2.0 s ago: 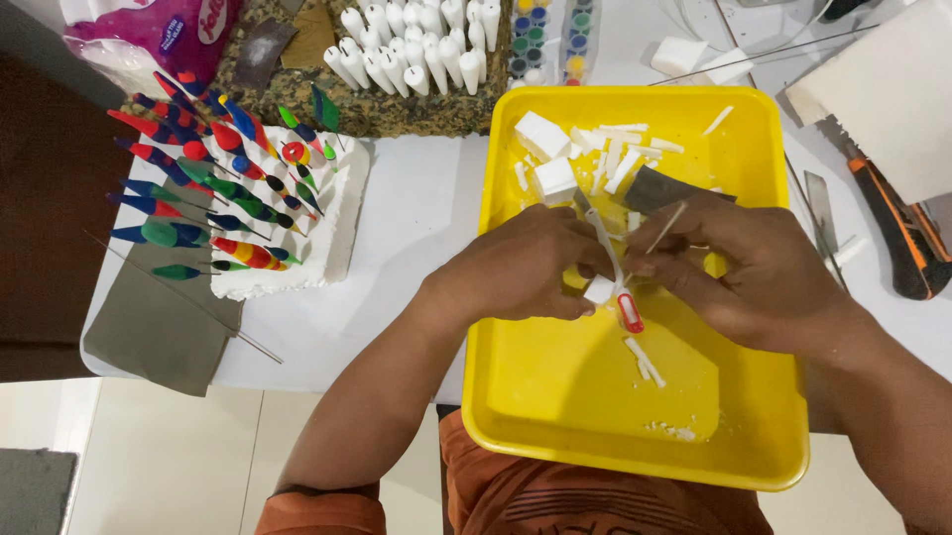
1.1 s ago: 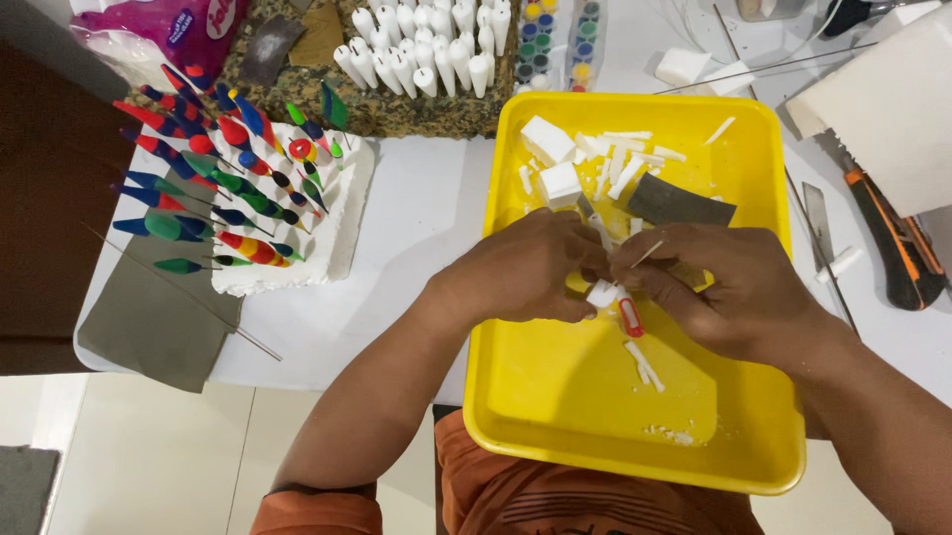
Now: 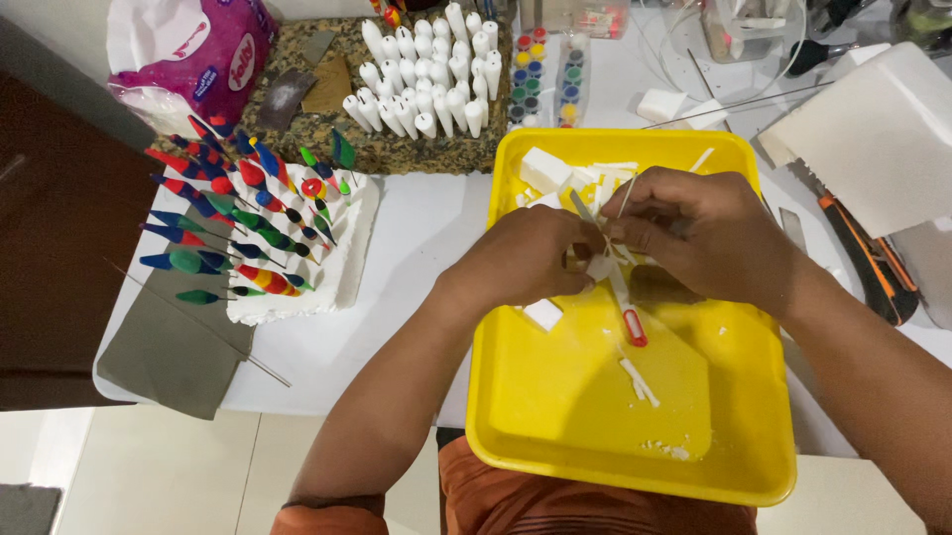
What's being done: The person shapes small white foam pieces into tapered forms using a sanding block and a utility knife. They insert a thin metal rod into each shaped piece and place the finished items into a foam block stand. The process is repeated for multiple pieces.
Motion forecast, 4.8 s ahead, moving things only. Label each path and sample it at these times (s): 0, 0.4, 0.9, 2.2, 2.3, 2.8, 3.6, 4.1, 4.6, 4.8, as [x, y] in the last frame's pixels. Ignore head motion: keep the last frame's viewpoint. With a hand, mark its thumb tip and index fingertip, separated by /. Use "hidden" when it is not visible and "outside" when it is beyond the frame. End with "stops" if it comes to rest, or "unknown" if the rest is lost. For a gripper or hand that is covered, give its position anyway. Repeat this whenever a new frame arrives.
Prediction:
thin pale rod: [623, 204] [635, 244] [620, 237] [620, 246] [619, 244] [617, 245] [619, 250] [626, 250] stops
left hand: [581, 283]/[596, 257] [584, 298]/[591, 274] [585, 299]/[593, 273] [584, 299]/[580, 277] [582, 300]/[579, 277] [582, 299]/[583, 279] [584, 298]/[570, 281] [591, 302]/[596, 256] [599, 292]/[602, 255] [600, 289]/[607, 253]
right hand: [614, 231]/[611, 220] [628, 256]/[614, 252] [612, 258]/[611, 252] [605, 260]/[621, 254] [600, 261]/[621, 257] [624, 249]/[612, 241] [598, 261]/[625, 254] stops

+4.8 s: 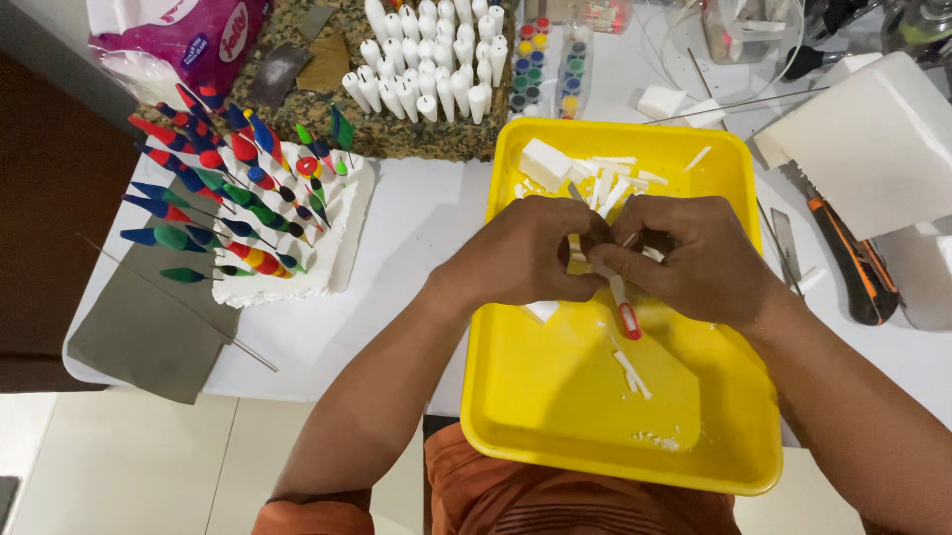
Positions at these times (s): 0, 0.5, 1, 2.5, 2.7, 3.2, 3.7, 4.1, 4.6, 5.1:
small white foam block: [598, 267] [619, 259] [630, 220] [603, 212] [590, 209] [614, 175] [560, 191] [533, 192] [543, 192] [615, 205]
thin pale rod: [629, 242] [631, 283] [625, 258] [607, 226] [591, 209] [615, 200] [554, 167] [527, 172] [541, 173] [616, 208]
white and red utility knife: [614, 279] [614, 279] [614, 279] [643, 252] [670, 228] [718, 176] [666, 208] [631, 230] [627, 222] [681, 199]
left hand: [600, 283]/[607, 246] [606, 280]/[620, 243] [591, 234]/[611, 202] [595, 222]/[611, 186] [586, 217]/[583, 190] [612, 167]/[622, 147] [575, 195]/[589, 178] [595, 186]/[571, 192] [596, 184]/[579, 183] [612, 202]/[641, 170]
right hand: [600, 254]/[621, 251] [694, 236]/[695, 255] [620, 278]/[630, 297] [631, 263]/[645, 263] [684, 243]/[696, 256] [729, 221]/[709, 215] [694, 215]/[683, 262] [653, 231]/[648, 253] [650, 229]/[635, 237] [682, 224]/[680, 198]

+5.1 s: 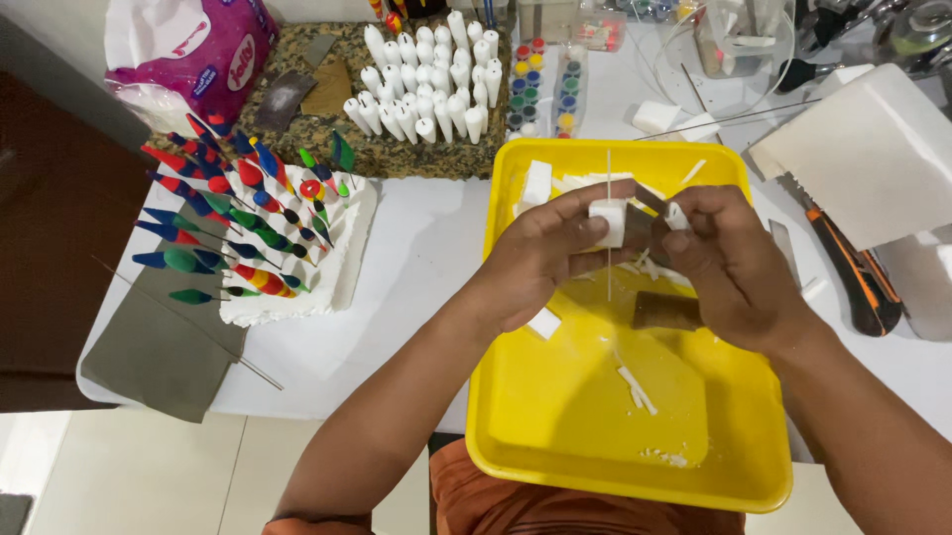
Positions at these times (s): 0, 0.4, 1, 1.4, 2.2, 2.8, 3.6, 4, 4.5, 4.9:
small white foam block: [607, 223] [635, 229] [592, 184] [585, 179] [595, 189] [600, 203] [605, 215] stops
thin pale rod: [608, 226] [636, 234] [595, 213] [590, 212] [600, 215] [605, 224] stops
white and red utility knife: [672, 215] [684, 222] [650, 225] [641, 219] [650, 222] [653, 221] [652, 218] [646, 219] [642, 216] [640, 214]
left hand: [603, 220]/[632, 188] [614, 237]/[634, 215] [576, 196]/[579, 176] [571, 190]/[573, 162] [578, 203]/[582, 174] [588, 211]/[591, 184] [594, 217]/[597, 196] [600, 222]/[602, 204] [588, 212]/[584, 199] [596, 219]/[588, 206]
right hand: [675, 239]/[672, 214] [650, 255]/[661, 209] [671, 243]/[656, 212] [663, 240]/[643, 210] [660, 240]/[645, 203] [662, 237]/[649, 194] [657, 231]/[642, 189] [656, 235]/[627, 195] [662, 238]/[629, 188] [657, 240]/[621, 190]

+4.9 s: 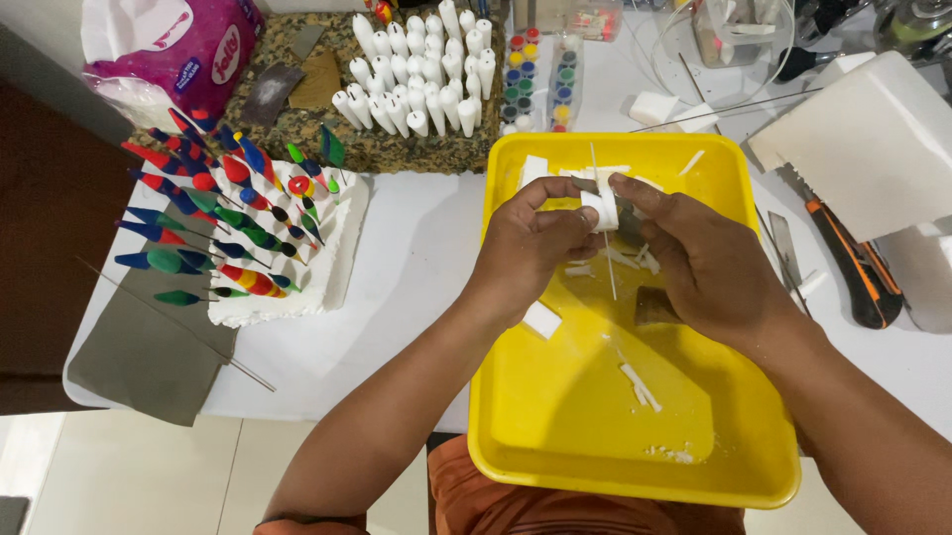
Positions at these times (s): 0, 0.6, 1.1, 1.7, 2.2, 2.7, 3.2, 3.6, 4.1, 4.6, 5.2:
small white foam block: [599, 208] [599, 206] [604, 201] [586, 182] [590, 186] [587, 188] [598, 198] [588, 191] [591, 200] [603, 210] [589, 197]
white and red utility knife: [638, 207] [660, 186] [644, 216] [636, 219] [636, 218] [635, 218] [634, 218] [635, 216] [637, 216] [634, 212] [641, 211]
left hand: [593, 212]/[584, 199] [588, 209]/[595, 184] [598, 214]/[594, 177] [572, 202]/[574, 169] [572, 206]/[580, 180] [569, 203]/[576, 178] [579, 211]/[588, 186] [570, 207]/[577, 177] [578, 208]/[582, 179] [590, 220]/[589, 200] [575, 207]/[576, 184]
right hand: [655, 232]/[618, 181] [682, 207]/[656, 161] [659, 230]/[638, 185] [653, 239]/[627, 193] [651, 238]/[628, 190] [649, 239]/[630, 188] [644, 241]/[624, 188] [649, 235]/[630, 183] [649, 231]/[630, 180] [646, 228]/[624, 177] [655, 229]/[631, 180]

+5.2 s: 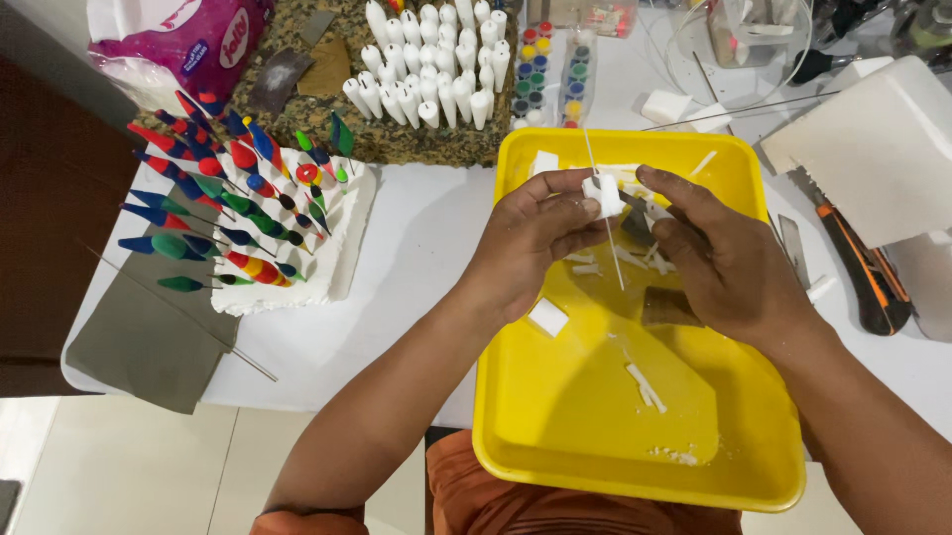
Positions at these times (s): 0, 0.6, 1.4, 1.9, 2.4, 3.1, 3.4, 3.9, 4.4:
small white foam block: [602, 195] [606, 204] [607, 200] [645, 219] [622, 203] [601, 188] [602, 188] [607, 191] [613, 197]
thin pale rod: [604, 211] [609, 219] [607, 209] [645, 213] [618, 211] [595, 209] [596, 209] [599, 211] [605, 213]
white and red utility knife: [654, 211] [650, 210] [678, 202] [704, 217] [677, 211] [647, 220] stops
left hand: [588, 205]/[589, 182] [596, 211]/[591, 193] [598, 208]/[602, 173] [633, 244]/[624, 216] [606, 208]/[615, 193] [582, 197]/[585, 186] [583, 195]/[586, 185] [583, 198]/[589, 189] [585, 222]/[595, 195]
right hand: [668, 229]/[644, 179] [662, 229]/[633, 182] [697, 207]/[686, 151] [653, 242]/[675, 214] [699, 220]/[660, 191] [658, 241]/[639, 194] stops

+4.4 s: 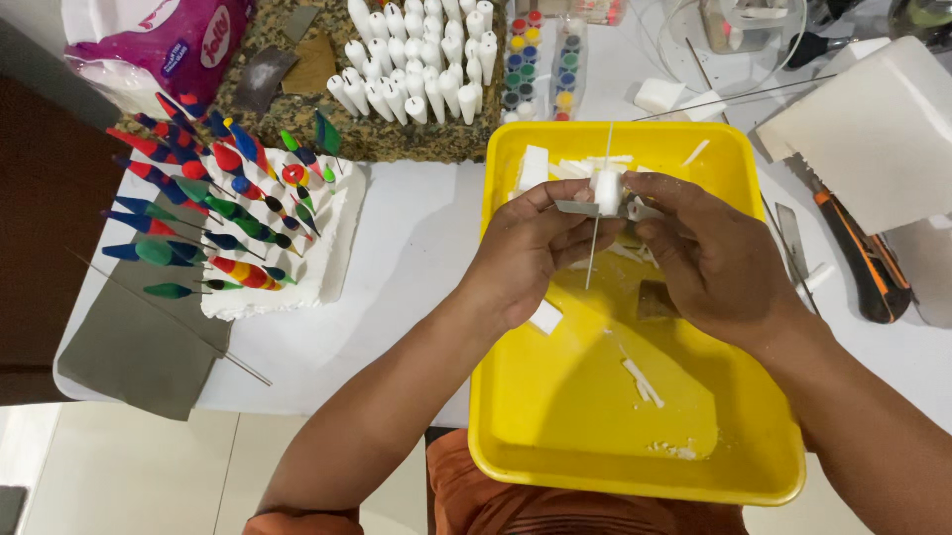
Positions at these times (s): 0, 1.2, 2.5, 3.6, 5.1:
white and red utility knife: [635, 211] [654, 198] [670, 183] [655, 213] [641, 219]
left hand: [578, 217]/[589, 188] [588, 208]/[581, 195] [583, 194]/[576, 184] [587, 190]/[594, 169] [598, 212]/[595, 193]
right hand: [652, 229]/[633, 182] [663, 211]/[651, 165] [686, 199]/[674, 156] [684, 226]/[661, 199] [658, 232]/[647, 201]

